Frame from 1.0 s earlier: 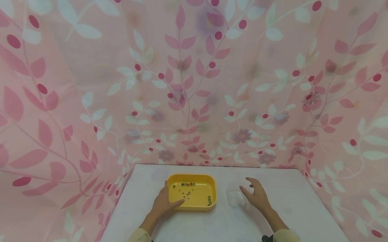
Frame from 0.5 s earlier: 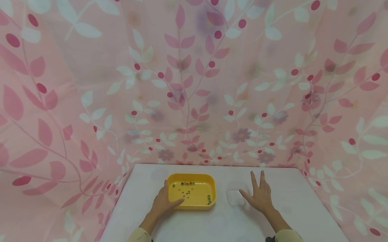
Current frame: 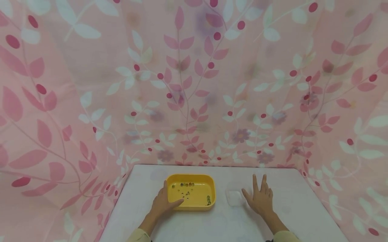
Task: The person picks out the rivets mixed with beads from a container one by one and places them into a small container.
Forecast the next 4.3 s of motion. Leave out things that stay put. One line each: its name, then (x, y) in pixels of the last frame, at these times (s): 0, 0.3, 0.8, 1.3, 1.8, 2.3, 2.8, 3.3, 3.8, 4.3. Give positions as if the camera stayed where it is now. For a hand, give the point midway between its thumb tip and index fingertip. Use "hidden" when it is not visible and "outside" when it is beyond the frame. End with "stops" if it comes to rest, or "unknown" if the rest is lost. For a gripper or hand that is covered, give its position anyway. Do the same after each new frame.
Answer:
right hand: (248, 183) (246, 185) (245, 187) (246, 185) (241, 182) (232, 180) (220, 181) (211, 182) (205, 182) (199, 184)

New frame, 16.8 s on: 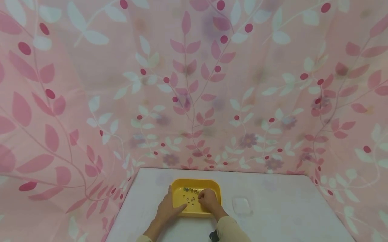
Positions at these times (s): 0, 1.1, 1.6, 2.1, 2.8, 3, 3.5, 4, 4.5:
right hand: (197, 202) (199, 200) (195, 196) (193, 193) (194, 194) (194, 194) (198, 193) stops

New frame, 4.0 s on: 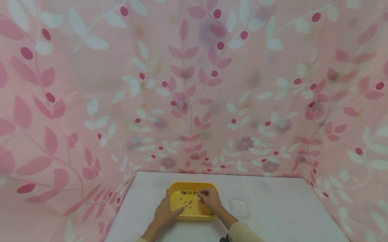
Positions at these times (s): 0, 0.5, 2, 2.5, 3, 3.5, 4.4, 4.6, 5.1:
small dark metal rivet: (198, 194) (199, 193) (205, 193) (207, 192) (213, 192) (219, 191) (230, 192) (232, 192) (237, 192)
right hand: (197, 196) (198, 195) (204, 196) (206, 194) (212, 193) (218, 193) (229, 193) (232, 193) (236, 193)

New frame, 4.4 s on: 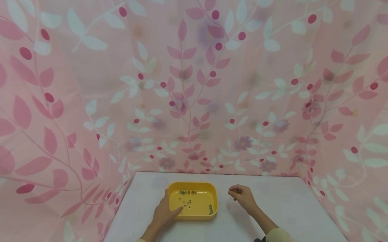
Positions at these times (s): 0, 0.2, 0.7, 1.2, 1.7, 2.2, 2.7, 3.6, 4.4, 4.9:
small dark metal rivet: (229, 192) (231, 191) (235, 191) (238, 193) (240, 194) (240, 197) (240, 197) (239, 198) (235, 200) (235, 200)
right hand: (228, 192) (231, 192) (235, 192) (238, 194) (240, 196) stops

